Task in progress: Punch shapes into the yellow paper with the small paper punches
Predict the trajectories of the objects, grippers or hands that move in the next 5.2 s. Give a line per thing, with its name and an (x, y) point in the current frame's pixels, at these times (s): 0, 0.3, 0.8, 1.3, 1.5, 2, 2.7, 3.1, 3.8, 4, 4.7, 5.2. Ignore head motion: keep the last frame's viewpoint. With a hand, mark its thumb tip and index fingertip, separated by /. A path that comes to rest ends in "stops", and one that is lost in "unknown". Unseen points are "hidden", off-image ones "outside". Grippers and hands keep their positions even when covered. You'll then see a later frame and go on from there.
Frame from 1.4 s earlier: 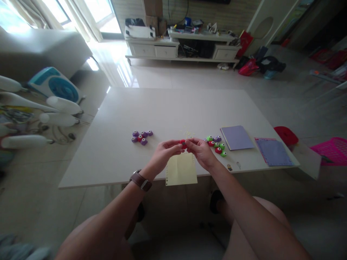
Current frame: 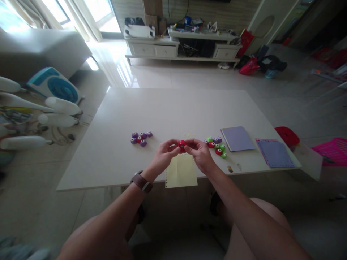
red paper punch: (182, 144) (183, 145) (184, 143) (183, 143) (182, 143) (182, 143) (183, 143) (180, 141) (145, 151) (146, 150) (145, 147) (149, 141)
left hand: (184, 147)/(181, 145) (184, 148)/(182, 145) (185, 147)/(183, 142) (185, 146)/(185, 141) (185, 146)/(184, 141) (185, 146)/(184, 141) (183, 143)/(183, 141) (182, 144)/(182, 139) (147, 154)/(148, 151) (147, 153)/(149, 149) (147, 152)/(147, 150) (153, 150)/(152, 145)
right hand: (183, 147)/(183, 143) (183, 148)/(184, 144) (183, 145)/(185, 142) (183, 145)/(185, 141) (183, 145)/(185, 142) (182, 145)/(184, 142) (183, 144)/(184, 140) (183, 142)/(182, 138) (184, 145)/(183, 145) (184, 146)/(184, 145) (191, 151)/(190, 152) (222, 154)/(220, 154)

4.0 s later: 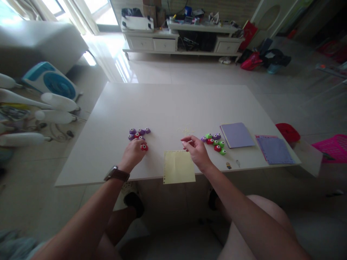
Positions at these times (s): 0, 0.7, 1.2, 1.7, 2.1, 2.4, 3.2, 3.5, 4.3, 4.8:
red paper punch: (144, 147) (143, 143) (147, 137) stops
green paper punch: (223, 152) (223, 152) (217, 154) (212, 157) (205, 157) (201, 153) (160, 147) (149, 150) (145, 143) (142, 140)
red paper punch: (217, 148) (217, 148) (217, 148) (214, 151) (208, 152) (204, 149) (216, 148) stops
left hand: (145, 150)/(147, 146) (145, 148)/(145, 147) (151, 147)/(150, 142) (155, 148)/(155, 145) (158, 149)/(158, 146) (163, 149)/(164, 146) (163, 149)/(163, 146) (149, 151)/(150, 149) (153, 149)/(151, 149) (153, 150)/(151, 150)
right hand: (182, 142)/(181, 142) (189, 148)/(188, 149) (220, 150)/(219, 150) (215, 156)/(211, 154) (210, 156)/(206, 156) (203, 154)/(203, 153) (181, 152)/(180, 148) (188, 148)/(187, 148) (190, 150)/(190, 151) (192, 151)/(191, 152)

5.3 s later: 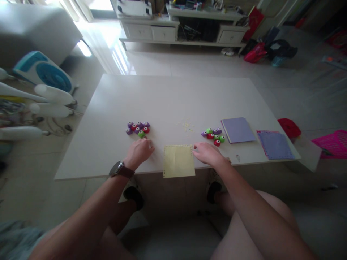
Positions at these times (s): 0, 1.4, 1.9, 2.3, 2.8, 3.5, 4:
red paper punch: (217, 143) (208, 145) (203, 151) (197, 149) (175, 150) (151, 143) hidden
left hand: (152, 147)/(150, 149) (153, 147)/(151, 149) (153, 147)/(150, 150) (154, 147)/(153, 149) (182, 155)/(182, 152) (151, 145)/(152, 143) (155, 146)/(154, 143)
right hand: (194, 151)/(195, 151) (206, 147)/(207, 143) (205, 150)/(202, 149) (200, 148)/(197, 149) (183, 152)/(176, 153) (185, 151)/(182, 151) (169, 191)/(171, 191)

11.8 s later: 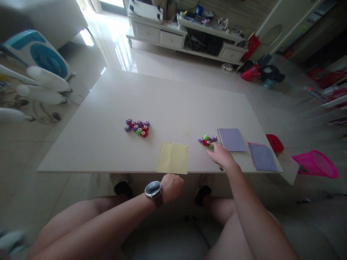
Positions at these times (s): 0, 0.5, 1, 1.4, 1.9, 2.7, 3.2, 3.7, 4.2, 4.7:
green paper punch: (211, 146) (211, 148) (208, 149) (208, 148) (204, 152) (181, 153) (141, 142) (137, 135) (131, 138) (131, 138)
green paper punch: (217, 146) (217, 146) (217, 146) (217, 146) (217, 146) (217, 146) (217, 146) (215, 149) (204, 157) (179, 154)
left hand: (179, 188)/(177, 190) (179, 189)/(178, 191) (180, 190)/(178, 192) (180, 191)/(178, 192) (181, 191)/(179, 193) (185, 154)/(186, 152) (143, 143)/(145, 139) (138, 138)/(140, 133) (161, 144)/(163, 142) (181, 157)/(183, 152)
right hand: (208, 150)/(210, 146) (207, 149)/(210, 148) (211, 152)/(208, 152) (210, 150)/(209, 154) (207, 152)/(205, 150) (183, 151)/(185, 153) (195, 150)/(195, 152) (213, 152)/(214, 147) (205, 155)/(204, 155) (182, 150)/(184, 152)

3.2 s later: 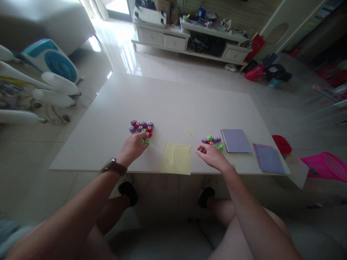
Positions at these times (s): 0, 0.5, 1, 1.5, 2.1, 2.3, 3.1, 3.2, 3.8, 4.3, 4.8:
green paper punch: (145, 142) (142, 135) (137, 137) stops
green paper punch: (220, 147) (219, 150) (207, 157) (182, 154) (151, 146) (154, 146) (140, 136) stops
red paper punch: (210, 143) (210, 143) (210, 143) (210, 143) (210, 143) (210, 143) (207, 147) (207, 147) (205, 150) stops
purple paper punch: (204, 141) (204, 141) (204, 141) (204, 141) (204, 141) (204, 141) (204, 141) (204, 141) (203, 146) (202, 147) (201, 150)
left hand: (148, 143)/(149, 140) (143, 139)/(144, 133) (164, 144)/(167, 143) (184, 157)/(187, 153) (150, 148)/(153, 145) (154, 148)/(156, 143) (152, 144)/(151, 140) (154, 144)/(153, 141) (155, 145)/(155, 143) (157, 146)/(156, 144) (159, 146)/(158, 145)
right hand: (198, 151)/(199, 152) (216, 152)/(217, 147) (209, 156)/(208, 156) (186, 151)/(188, 152) (188, 153)/(188, 154) (188, 153)/(188, 154) (203, 151)/(203, 143) (203, 151)/(204, 142) (203, 151)/(202, 146) (205, 153)/(202, 146) (203, 150)/(201, 150)

